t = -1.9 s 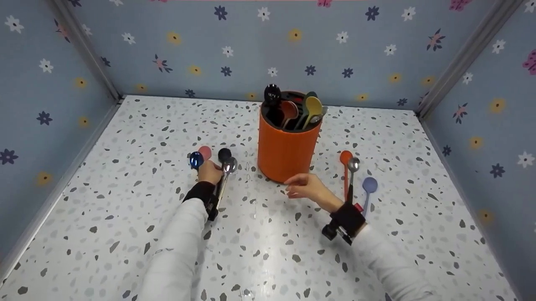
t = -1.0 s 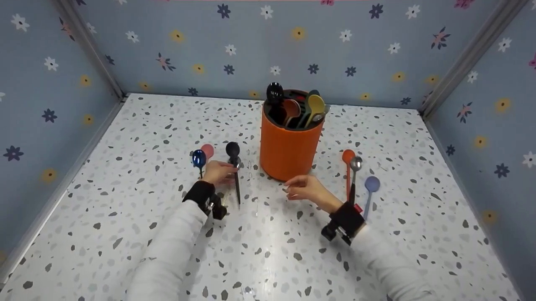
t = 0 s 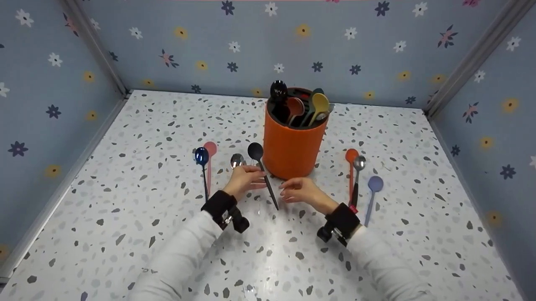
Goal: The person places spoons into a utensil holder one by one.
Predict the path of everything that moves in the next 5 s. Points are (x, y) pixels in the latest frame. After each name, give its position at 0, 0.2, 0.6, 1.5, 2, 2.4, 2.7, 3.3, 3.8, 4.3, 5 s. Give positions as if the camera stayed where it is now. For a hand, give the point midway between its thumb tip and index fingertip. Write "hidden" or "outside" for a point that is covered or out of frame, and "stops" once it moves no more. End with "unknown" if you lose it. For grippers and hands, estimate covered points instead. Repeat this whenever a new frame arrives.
black plastic spoon: (265, 174) (266, 173) (268, 173) (269, 161) (272, 140) (272, 124) (272, 110) (279, 80) (274, 79) (268, 84) (280, 98)
left hand: (259, 168) (261, 169) (263, 168) (265, 155) (266, 135) (266, 119) (266, 105) (273, 78) (268, 74) (261, 81) (249, 107)
right hand: (276, 188) (274, 188) (272, 189) (273, 179) (274, 161) (275, 146) (275, 133) (275, 105) (271, 98) (270, 100) (274, 116)

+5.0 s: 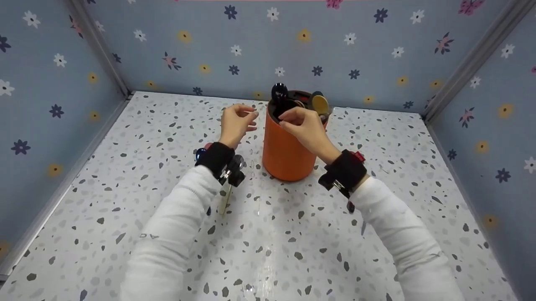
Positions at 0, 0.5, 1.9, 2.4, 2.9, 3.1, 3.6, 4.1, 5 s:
black plastic spoon: (281, 100) (290, 111) stops
steel spoon with dark handle: (351, 207) (351, 207) (351, 207) (351, 207) (353, 182) (353, 182) (353, 184) (344, 186) (319, 194)
left hand: (250, 108) (246, 129) (247, 163) (252, 172) (259, 182) (265, 186) (271, 192) (279, 197) (291, 207)
right hand: (275, 118) (290, 133) (346, 167) (352, 173) (351, 174) (350, 175) (347, 180) (339, 180) (316, 189)

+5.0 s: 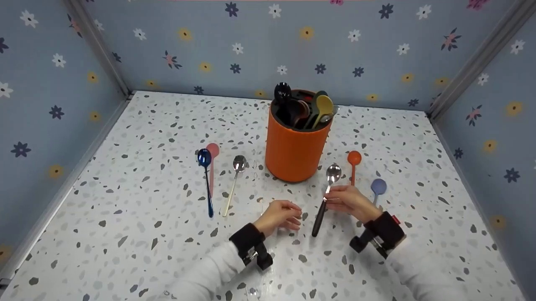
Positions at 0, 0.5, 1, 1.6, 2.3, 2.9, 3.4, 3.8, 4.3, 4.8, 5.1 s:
steel spoon with dark handle: (325, 199) (317, 202) (317, 200) (318, 188) (323, 157) (328, 126) (335, 105) (336, 94) (333, 95) (329, 99) (326, 111)
left hand: (295, 208) (304, 216) (307, 219) (308, 208) (308, 178) (310, 146) (312, 124) (312, 112) stops
right hand: (320, 190) (312, 193) (312, 190) (316, 177) (321, 147) (328, 115) (333, 94) (335, 85) (332, 86) (327, 90) (326, 99)

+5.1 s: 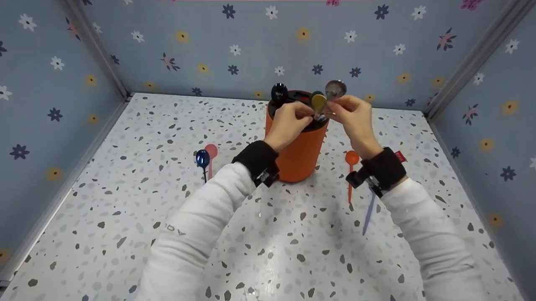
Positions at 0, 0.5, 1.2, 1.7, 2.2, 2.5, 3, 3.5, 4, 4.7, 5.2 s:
lavender plastic spoon: (370, 207) (370, 207) (370, 207) (370, 207) (370, 207) (370, 207) (370, 203) (370, 204) (369, 204) (334, 204) (314, 209)
left hand: (306, 113) (300, 137) (289, 163) (281, 180) (279, 192) (278, 195) (278, 201) (283, 206) (287, 208) (290, 210) (295, 214)
right hand: (322, 99) (339, 115) (365, 139) (375, 160) (372, 178) (372, 187) (370, 193) (364, 195) (363, 193) (330, 191) (311, 195)

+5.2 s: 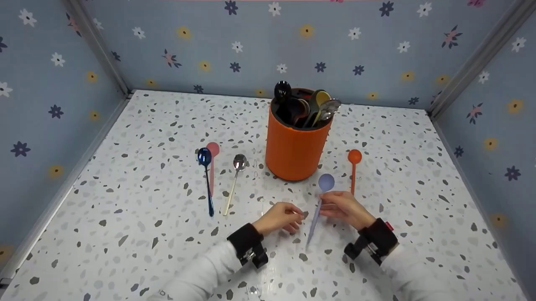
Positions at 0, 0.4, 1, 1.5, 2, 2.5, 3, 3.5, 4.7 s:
lavender plastic spoon: (318, 209) (312, 211) (313, 205) (318, 186) (325, 160) (334, 133) (338, 102) (338, 98) (329, 118)
left hand: (297, 213) (300, 216) (303, 217) (306, 200) (311, 176) (314, 147) (316, 117) (315, 111) (301, 124)
right hand: (314, 194) (309, 194) (310, 189) (317, 171) (326, 147) (335, 121) (340, 92) (338, 89) (324, 113)

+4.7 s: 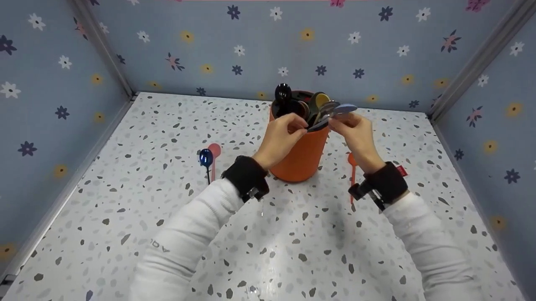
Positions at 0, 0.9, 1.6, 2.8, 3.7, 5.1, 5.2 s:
steel spoon with cream handle: (234, 182) (234, 182) (234, 182) (237, 178) (240, 185) (269, 197) (271, 197)
left hand: (300, 126) (245, 154) (229, 165) (228, 176) (235, 181) (264, 189) (267, 189)
right hand: (323, 115) (321, 145) (318, 169) (319, 186) (319, 190) (294, 202) (291, 205)

